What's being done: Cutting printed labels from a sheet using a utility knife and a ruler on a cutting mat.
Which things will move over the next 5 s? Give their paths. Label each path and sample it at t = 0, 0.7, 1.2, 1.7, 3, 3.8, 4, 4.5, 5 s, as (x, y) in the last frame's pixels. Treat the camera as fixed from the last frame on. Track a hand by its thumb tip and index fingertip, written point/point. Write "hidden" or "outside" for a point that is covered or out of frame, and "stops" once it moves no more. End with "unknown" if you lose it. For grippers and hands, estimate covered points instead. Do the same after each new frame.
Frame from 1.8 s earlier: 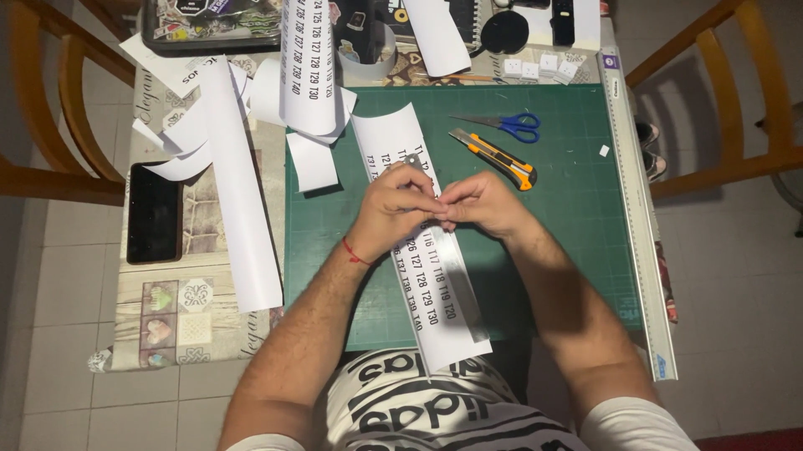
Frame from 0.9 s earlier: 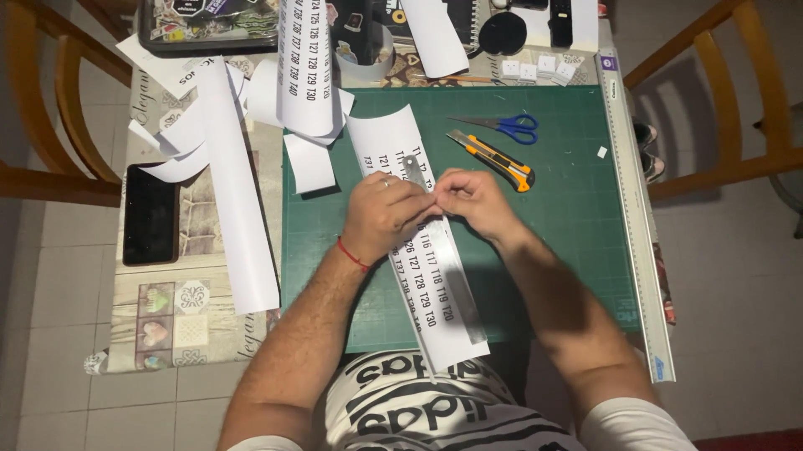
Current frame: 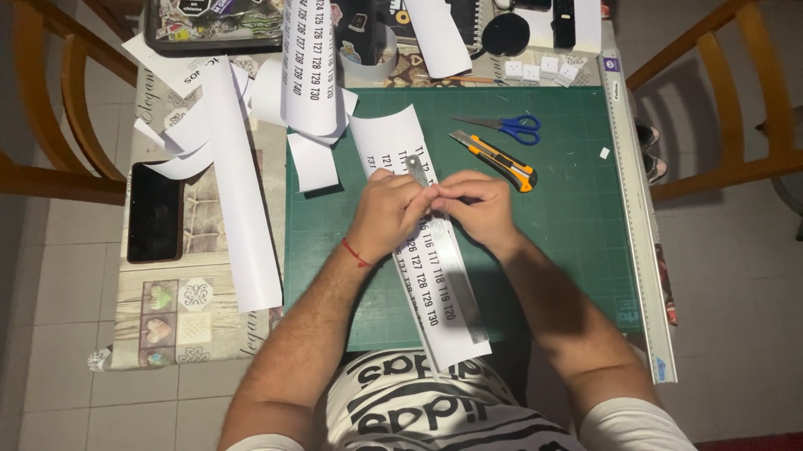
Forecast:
short steel ruler: (449, 251) (449, 251) (449, 251) (449, 251) (484, 301) (430, 235) (422, 234) (420, 227) (424, 222)
left hand: (436, 191)/(419, 212) (412, 184)/(411, 198) (383, 176)/(394, 188) (349, 159)/(378, 171) (433, 276)/(402, 182) (423, 280)/(394, 177) (415, 262)/(393, 171) (434, 246)/(414, 160) (444, 247)/(413, 158)
right hand: (426, 206)/(431, 190) (452, 155)/(447, 165) (403, 25)/outside (453, 123)/(452, 110) (536, 371)/(532, 355) (446, 295)/(452, 256) (442, 305)/(437, 274) (433, 296)/(429, 262) (435, 303)/(435, 264)

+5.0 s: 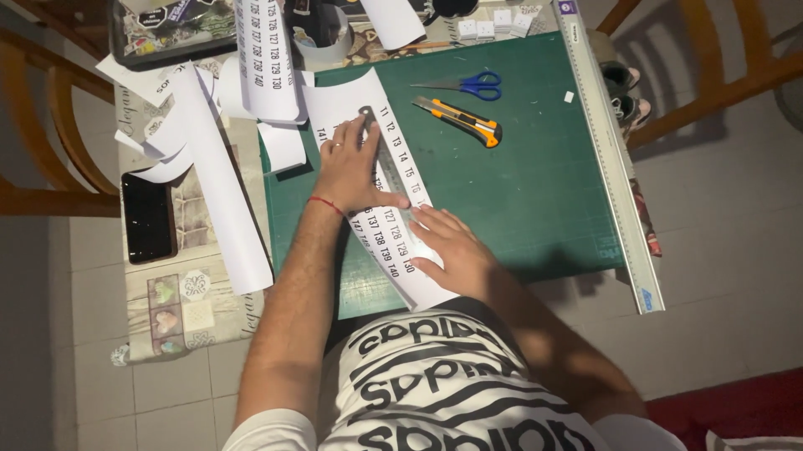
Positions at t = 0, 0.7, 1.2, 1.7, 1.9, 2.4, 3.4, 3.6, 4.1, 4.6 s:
right hand: (414, 263)/(409, 226) (424, 273)/(413, 240) (424, 274)/(416, 241) stops

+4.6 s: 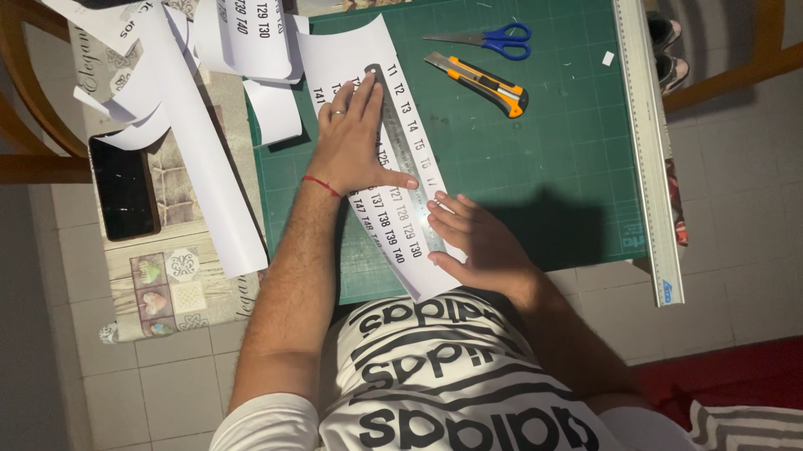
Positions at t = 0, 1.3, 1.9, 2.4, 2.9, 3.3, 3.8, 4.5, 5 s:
orange and black utility knife: (479, 83) (479, 83) (479, 83) (479, 83) (479, 83) (479, 83) (479, 83) (435, 86) (403, 93)
left hand: (419, 189)/(377, 84) (418, 196)/(376, 86) (418, 195)/(376, 85) (418, 194)/(377, 86) (418, 195)/(376, 86) (415, 193)/(383, 106) (423, 215)/(385, 109) stops
right hand: (431, 256)/(429, 223) (438, 266)/(436, 232) (438, 266)/(435, 231) (439, 265)/(435, 230) (439, 265)/(435, 231) (441, 262)/(436, 232) (443, 199)/(441, 166) (435, 106)/(447, 67) (408, 115)/(411, 76)

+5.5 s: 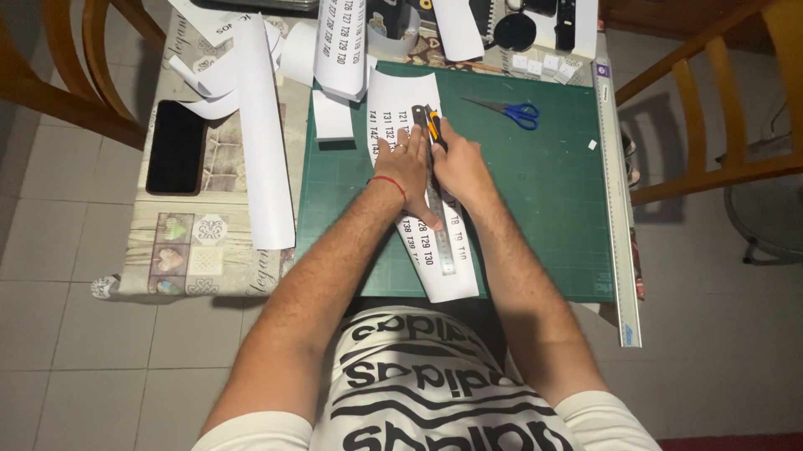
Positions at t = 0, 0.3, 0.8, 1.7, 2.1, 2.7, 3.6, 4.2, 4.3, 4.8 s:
orange and black utility knife: (437, 132) (434, 131) (436, 148) (446, 195) (453, 217) (460, 255) (472, 293) (470, 176) (457, 151) (442, 130)
right hand: (435, 147)/(441, 123) (434, 148)/(439, 123) (437, 168)/(443, 142) (452, 216)/(453, 187) (455, 238)/(457, 205) (464, 279)/(467, 246) (476, 327)/(482, 285) (473, 194)/(476, 165) (459, 167)/(462, 139) (446, 143)/(449, 120)

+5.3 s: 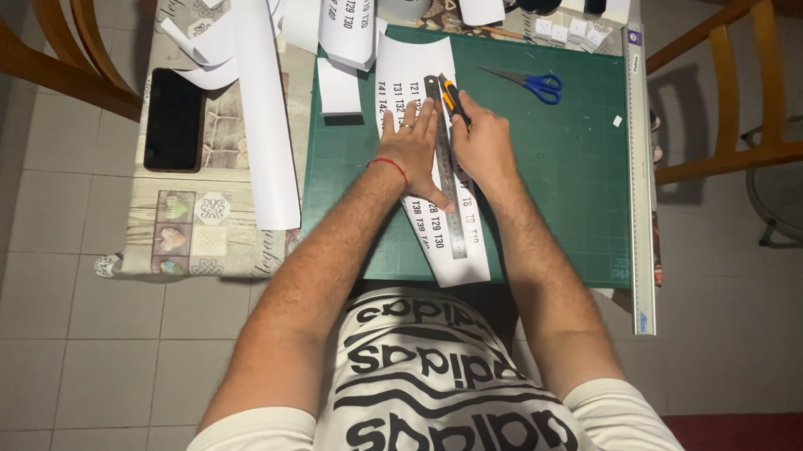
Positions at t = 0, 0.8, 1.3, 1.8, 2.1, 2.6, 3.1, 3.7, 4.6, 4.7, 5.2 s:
orange and black utility knife: (454, 103) (471, 199) (481, 261) (494, 276) (530, 265) (497, 240) (478, 246) (460, 259) stops
left hand: (454, 216)/(434, 116) (448, 213)/(433, 113) (446, 214)/(434, 110) (453, 211)/(437, 108) (459, 205)/(422, 124) (472, 204)/(448, 132) (457, 187)/(431, 107) stops
right hand: (459, 116)/(460, 92) (476, 219)/(476, 194) (492, 285)/(488, 260) (506, 301)/(509, 263) (529, 290)/(537, 249) (479, 250)/(494, 243) (473, 253)/(485, 245) (465, 258)/(467, 248) (474, 256)/(466, 250) stops

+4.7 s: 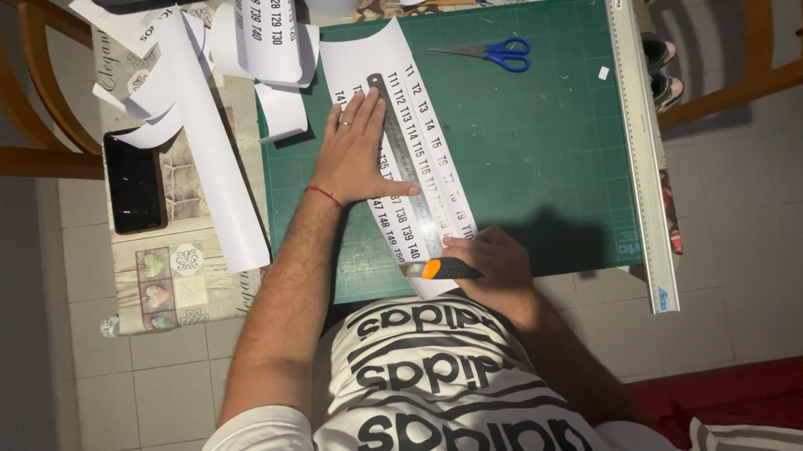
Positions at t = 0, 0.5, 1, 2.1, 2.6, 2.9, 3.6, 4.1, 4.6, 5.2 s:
orange and black utility knife: (443, 269) (443, 268) (445, 283) (445, 289) (445, 289) (446, 289) (443, 285) (472, 180) (405, 98) (401, 99)
left hand: (423, 196)/(383, 105) (423, 195)/(382, 104) (420, 196)/(380, 99) (418, 196)/(379, 99) (420, 195)/(380, 99) (420, 196)/(380, 99) (418, 196)/(381, 110) (411, 200)/(382, 112) (410, 209)/(381, 112) (419, 211)/(382, 111)
right hand: (455, 260)/(444, 257) (453, 259)/(446, 256) (456, 269)/(448, 264) (450, 269)/(442, 264) (448, 268)/(445, 265) (456, 271)/(446, 265) (462, 282)/(445, 264) (467, 208)/(477, 170) (407, 117)/(408, 85) (404, 116)/(404, 87)

